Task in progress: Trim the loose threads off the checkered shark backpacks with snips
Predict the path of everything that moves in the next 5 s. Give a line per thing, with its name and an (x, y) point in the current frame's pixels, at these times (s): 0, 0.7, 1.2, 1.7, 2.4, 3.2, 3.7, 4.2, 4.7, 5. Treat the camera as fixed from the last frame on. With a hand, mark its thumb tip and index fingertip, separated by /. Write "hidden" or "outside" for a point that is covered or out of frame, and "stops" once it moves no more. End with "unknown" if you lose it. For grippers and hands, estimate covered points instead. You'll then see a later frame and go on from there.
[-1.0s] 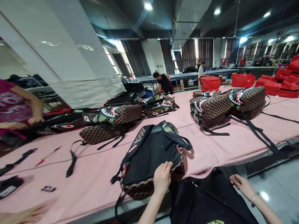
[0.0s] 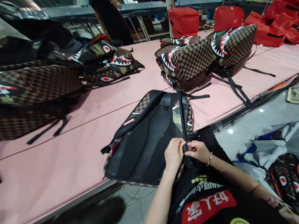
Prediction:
red-handled thread snips: (193, 149) (194, 149) (195, 147) (199, 140) (193, 139) (193, 158) (192, 158) (185, 157) (185, 165) (184, 150)
left hand: (182, 142)/(183, 144) (182, 144)/(182, 140) (182, 141)/(182, 141) (185, 144)/(184, 141) (184, 141)/(184, 143) (186, 168)/(181, 164) (172, 164)/(175, 169) (177, 166)/(169, 162) (158, 158)/(158, 149) (163, 159)/(164, 148)
right hand: (185, 154)/(186, 149) (186, 153)/(185, 143) (189, 151)/(188, 144) (196, 142)/(195, 136) (194, 141)/(195, 140) (187, 162)/(189, 164) (185, 162)/(185, 166) (176, 162)/(178, 167) (186, 165)/(180, 161) (184, 155)/(181, 148)

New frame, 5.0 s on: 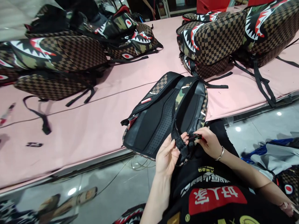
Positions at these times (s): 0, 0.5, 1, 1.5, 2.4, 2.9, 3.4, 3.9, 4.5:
checkered shark backpack with black back panel: (166, 116) (166, 116) (165, 116) (165, 116) (166, 117) (161, 124) (164, 120) (168, 116) (165, 120)
red-handled thread snips: (197, 137) (195, 137) (193, 139) (194, 138) (200, 148) (206, 142) (211, 137) (215, 132) (205, 139)
left hand: (175, 141)/(177, 131) (179, 141)/(178, 131) (180, 140)/(178, 130) (181, 140)/(179, 131) (184, 140)/(178, 131) (197, 150)/(194, 138) unknown
right hand: (196, 141)/(194, 134) (195, 140)/(192, 136) (193, 143)/(191, 139) (195, 139)/(193, 138) (196, 153)/(197, 148) (197, 135)/(198, 136) unknown

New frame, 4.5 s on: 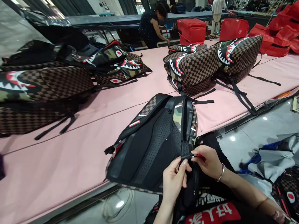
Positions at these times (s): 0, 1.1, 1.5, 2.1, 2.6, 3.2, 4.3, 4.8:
checkered shark backpack with black back panel: (155, 143) (157, 141) (157, 141) (157, 141) (156, 140) (158, 143) (192, 137) (192, 135)
red-handled thread snips: (196, 156) (200, 146) (197, 152) (195, 151) (195, 152) (204, 154) (195, 157) (196, 156)
left hand: (187, 161)/(187, 165) (188, 163)/(187, 159) (183, 161)/(182, 157) (182, 161)/(181, 157) (181, 160)/(181, 156) (178, 161)/(181, 157) (158, 154)/(160, 151) unknown
right hand: (193, 159)/(193, 154) (193, 147)/(193, 141) (198, 154)/(195, 149) (200, 152)/(198, 150) (198, 154)/(196, 151) (201, 158)/(200, 156) (192, 159)/(190, 156) unknown

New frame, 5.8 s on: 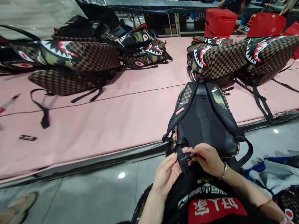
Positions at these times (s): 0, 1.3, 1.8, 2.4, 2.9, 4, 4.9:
checkered shark backpack with black back panel: (205, 123) (204, 122) (205, 122) (206, 122) (205, 121) (202, 129) (198, 132)
red-handled thread snips: (192, 155) (195, 153) (210, 146) (203, 140) (194, 149) (238, 126) hidden
left hand: (177, 155)/(184, 149) (178, 154)/(186, 147) (187, 162)/(190, 157) (185, 157)/(185, 155) (183, 157)/(183, 155) (170, 124)/(168, 122) (170, 120)/(168, 122)
right hand: (195, 158)/(192, 154) (197, 157)/(195, 150) (198, 144)/(204, 148) (200, 145)/(199, 137) (198, 152)/(195, 147) (238, 124)/(236, 121) unknown

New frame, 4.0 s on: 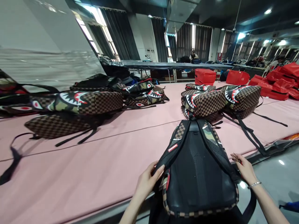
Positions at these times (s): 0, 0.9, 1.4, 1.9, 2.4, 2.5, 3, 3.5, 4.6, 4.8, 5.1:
checkered shark backpack with black back panel: (199, 169) (195, 174) (181, 166) (164, 157) (166, 154) (166, 153) (167, 153) stops
red-handled thread snips: (235, 162) hidden hidden (184, 198) (172, 199) (171, 200) (167, 203) (169, 201) (160, 209) (159, 208) (162, 207)

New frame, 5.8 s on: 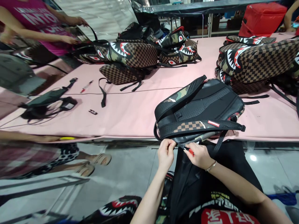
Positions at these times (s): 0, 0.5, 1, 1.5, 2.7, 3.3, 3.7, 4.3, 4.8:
checkered shark backpack with black back panel: (199, 113) (200, 114) (204, 110) (205, 112) (200, 109) (198, 110) (197, 111) (194, 114) (201, 116)
red-handled thread snips: (188, 150) (197, 151) (222, 133) (234, 135) (202, 157) (192, 158) (192, 158) (188, 145) (192, 140)
left hand: (173, 143)/(174, 146) (149, 140)/(157, 138) (196, 157)/(189, 144) (164, 128)/(163, 126) (184, 149)/(185, 149) (184, 148)/(185, 147) (183, 148)/(185, 149) (177, 132)/(177, 132) (181, 143)/(183, 142)
right hand: (186, 152)/(186, 148) (195, 153)/(193, 148) (221, 132)/(220, 127) (233, 136)/(233, 131) (201, 156)/(198, 156) (189, 152)/(191, 156) (189, 153)/(192, 155) (181, 147)/(183, 138) (191, 143)/(193, 141)

